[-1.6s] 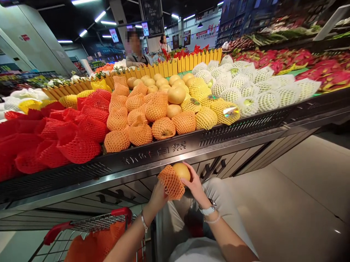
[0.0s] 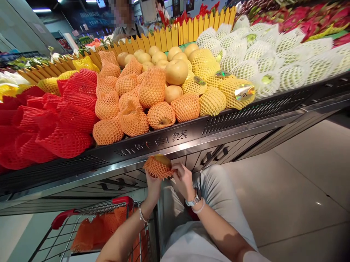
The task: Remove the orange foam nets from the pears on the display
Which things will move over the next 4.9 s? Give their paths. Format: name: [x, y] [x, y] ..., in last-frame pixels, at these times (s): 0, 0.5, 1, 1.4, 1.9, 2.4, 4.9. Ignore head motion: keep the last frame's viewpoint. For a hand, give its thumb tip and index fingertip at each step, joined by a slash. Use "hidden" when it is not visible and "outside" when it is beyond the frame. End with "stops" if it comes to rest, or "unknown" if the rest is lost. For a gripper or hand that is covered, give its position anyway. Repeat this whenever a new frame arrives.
orange foam net: [157, 168] [170, 169] [179, 175] [179, 172] [181, 171] [179, 168] [156, 192]
yellow pear: [160, 164] [170, 169] [179, 175] [175, 173] [177, 172] [175, 170] [159, 189]
left hand: [164, 172]/[153, 164] [168, 172]/[164, 164] [179, 182]/[172, 168] [169, 182]/[166, 163] [169, 175]/[169, 167] [168, 172]/[169, 170] [169, 177]/[158, 164]
right hand: [174, 173]/[170, 172] [182, 169]/[177, 160] [186, 160]/[184, 158] [198, 169]/[199, 169] [210, 162]/[188, 149] [179, 173]/[179, 163] [158, 203]/[154, 171]

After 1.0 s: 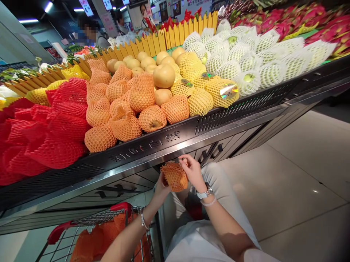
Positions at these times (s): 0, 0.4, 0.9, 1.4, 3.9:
orange foam net: [175, 177] [174, 173] [177, 172] [175, 170] [153, 196]
yellow pear: [175, 177] [171, 175] [173, 173] [172, 172] [156, 192]
left hand: [176, 183]/[169, 170] [165, 184]/[162, 165] [165, 178]/[165, 170] [165, 174]/[166, 172] [165, 179]/[155, 167]
right hand: [181, 161]/[179, 159] [192, 169]/[194, 169] [204, 160]/[183, 150] [175, 174]/[175, 164] [155, 207]/[149, 175]

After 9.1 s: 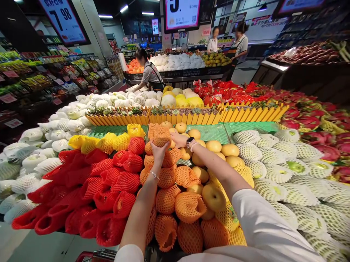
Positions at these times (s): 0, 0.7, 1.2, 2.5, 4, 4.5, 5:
orange foam net: [161, 135] [171, 141] [173, 138] [175, 146] hidden hidden hidden
yellow pear: [161, 138] [171, 142] [173, 140] [175, 148] hidden hidden hidden
yellow pear: hidden [176, 130] hidden [189, 133] hidden hidden hidden
left hand: [168, 142]/[155, 138] [176, 145]/[165, 140] [179, 149]/[178, 142] [157, 209]/[161, 198] outside outside outside
right hand: [168, 142]/[166, 137] [172, 130]/[172, 123] unknown

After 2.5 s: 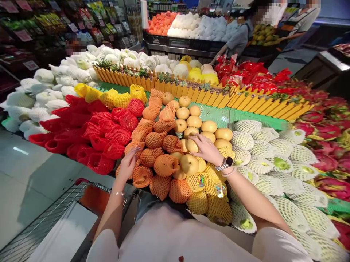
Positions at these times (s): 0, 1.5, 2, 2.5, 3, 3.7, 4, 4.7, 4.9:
orange foam net: hidden [94, 232] [151, 218] [158, 221] [159, 227] [157, 217] [154, 213] [150, 216] [149, 217]
left hand: [137, 157]/[142, 151] [91, 222]/[88, 226] [146, 204]/[142, 206] [147, 214]/[149, 212] [149, 220]/[151, 220] [150, 216]/[150, 212] [152, 225]/[153, 212] [147, 213]/[149, 206] [149, 209]/[151, 208]
right hand: [191, 151]/[189, 137] outside [162, 232]/[161, 228] [160, 224]/[164, 212] [156, 236]/[165, 216] [155, 222]/[162, 211] [152, 220]/[153, 209] [158, 218]/[157, 210] [158, 215]/[154, 209]

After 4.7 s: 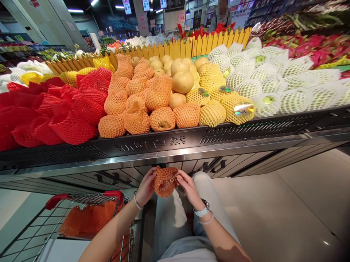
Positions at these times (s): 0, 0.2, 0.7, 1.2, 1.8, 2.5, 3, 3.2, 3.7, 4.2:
orange foam net: [166, 181] [166, 185] [171, 184] [172, 187] [161, 177] [159, 173] [157, 171] [158, 177] [167, 185] [169, 186]
large yellow pear: [183, 82] [183, 82] [183, 82] [183, 82] [179, 81] [194, 77] [200, 99] [185, 167] [180, 180] [175, 182]
left hand: [159, 174]/[160, 171] [161, 172]/[163, 174] [163, 181]/[165, 178] [167, 192]/[166, 197] [160, 183]/[160, 176] [160, 179]/[159, 169] [160, 180]/[155, 164] [159, 187]/[156, 169] [168, 195]/[168, 175] [174, 198]/[171, 174]
right hand: [177, 178]/[172, 173] [175, 175]/[168, 175] [173, 182]/[170, 178] [174, 190]/[168, 177] [175, 95]/[185, 73] [186, 87]/[199, 70] [191, 114]/[204, 87] [187, 181]/[190, 151] [182, 184]/[182, 167] [175, 183]/[174, 173]

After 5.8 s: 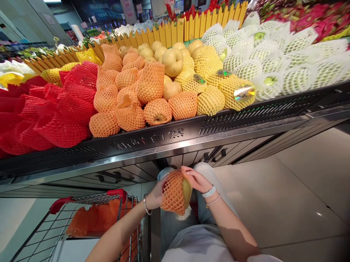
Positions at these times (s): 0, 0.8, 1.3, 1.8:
orange foam net: [174, 192] [174, 181] [174, 182] [177, 184]
large yellow pear: [179, 191] [174, 182] [175, 183] [177, 184]
left hand: [179, 200]/[181, 175] [169, 183]/[171, 169] [169, 180]/[174, 176] [163, 172]/[173, 177]
right hand: [184, 175]/[182, 173] [186, 171]/[195, 177] [183, 171]/[180, 165] [193, 169]/[190, 171]

